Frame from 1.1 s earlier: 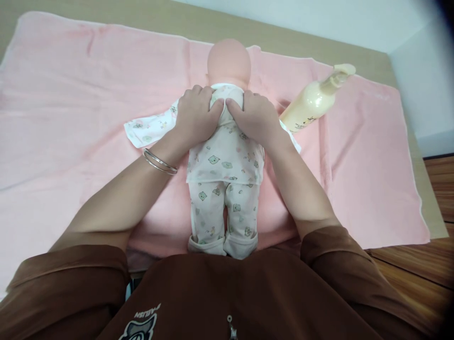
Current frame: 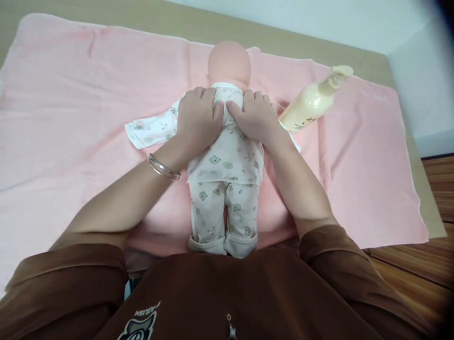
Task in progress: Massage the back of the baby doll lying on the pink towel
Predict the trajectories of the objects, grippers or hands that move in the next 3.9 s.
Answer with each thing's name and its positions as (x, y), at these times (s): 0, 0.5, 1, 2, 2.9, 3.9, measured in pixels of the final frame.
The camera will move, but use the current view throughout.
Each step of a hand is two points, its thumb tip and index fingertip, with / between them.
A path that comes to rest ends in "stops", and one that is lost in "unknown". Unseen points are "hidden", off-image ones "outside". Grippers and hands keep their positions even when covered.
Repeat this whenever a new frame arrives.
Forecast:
left hand: (223, 103)/(222, 102) (219, 100)/(218, 114) (233, 111)/(233, 113) (220, 106)/(219, 104) (223, 98)/(221, 105) (221, 97)/(218, 99)
right hand: (227, 100)/(240, 104) (225, 122)/(237, 103) (232, 104)/(238, 97) (229, 108)/(235, 109) (226, 101)/(238, 109) (227, 101)/(239, 105)

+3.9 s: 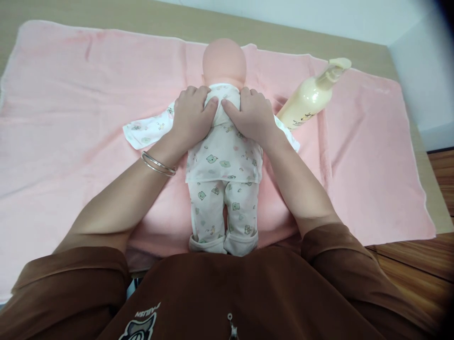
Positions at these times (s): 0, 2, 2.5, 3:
left hand: (218, 96)/(215, 98) (227, 104)/(220, 109) (235, 117)/(228, 108) unknown
right hand: (224, 100)/(236, 103) (225, 106)/(234, 95) (234, 88)/(235, 103) (227, 104)/(227, 107)

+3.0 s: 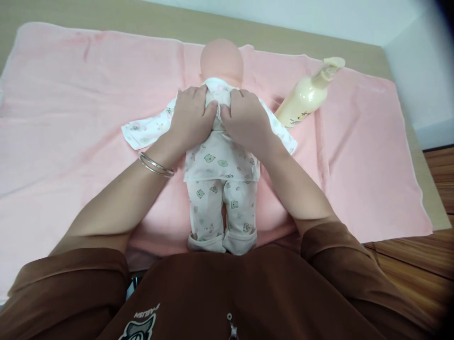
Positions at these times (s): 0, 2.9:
right hand: (224, 104)/(225, 107) (320, 20)/(295, 49)

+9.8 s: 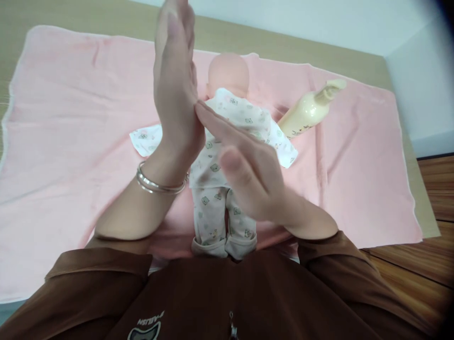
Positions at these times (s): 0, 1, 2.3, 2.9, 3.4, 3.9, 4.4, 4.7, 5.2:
left hand: (137, 63)/outside (221, 107)/(220, 106) (222, 111)/(220, 105) (229, 115)/(223, 102) (227, 107)/(218, 110) (236, 120)/(225, 116) (240, 125)/(230, 115) (227, 107)/(218, 109) (220, 120)/(221, 122)
right hand: (205, 152)/(178, 127) (227, 119)/(227, 98) (229, 121)/(241, 101) (231, 113)/(239, 101) (227, 128)/(235, 112) (233, 112)/(240, 113) (234, 108)/(240, 111) (225, 125)/(237, 110) (233, 111)/(237, 114)

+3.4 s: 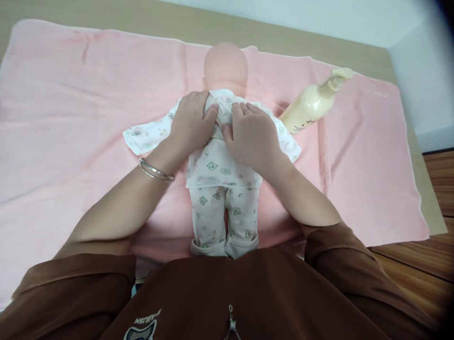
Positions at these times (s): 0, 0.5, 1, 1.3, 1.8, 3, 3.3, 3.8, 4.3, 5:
left hand: (225, 102)/(216, 106) (234, 115)/(222, 112) (238, 120)/(228, 110) (224, 102)/(215, 104) (217, 116)/(218, 118) (220, 100)/(217, 100) (218, 104)/(215, 101) (220, 109)/(218, 109) (217, 100)/(213, 112) (219, 103)/(216, 113)
right hand: (225, 124)/(233, 108) (231, 107)/(239, 109) (232, 103)/(238, 106) (223, 121)/(235, 105) (231, 106)/(235, 110) (224, 107)/(235, 108) (227, 106)/(237, 105) (228, 104)/(239, 107) (223, 121)/(231, 107) (228, 118)/(233, 113)

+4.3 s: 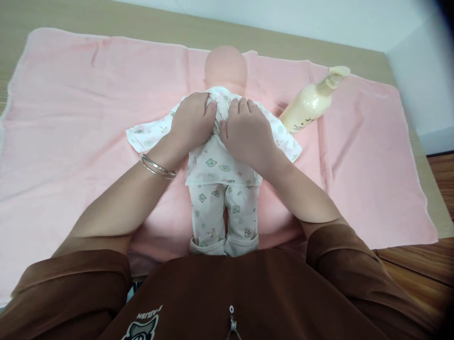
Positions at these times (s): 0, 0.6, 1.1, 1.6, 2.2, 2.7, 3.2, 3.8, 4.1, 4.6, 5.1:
left hand: (218, 100)/(214, 112) (219, 103)/(217, 113) (215, 113)/(215, 119) (231, 115)/(227, 107) (220, 101)/(216, 105) (214, 106)/(214, 101) (219, 102)/(216, 101) (218, 99)/(212, 100) (218, 99)/(213, 102) (222, 109)/(225, 110) unknown
right hand: (224, 120)/(232, 106) (228, 116)/(234, 113) (229, 104)/(237, 114) unknown

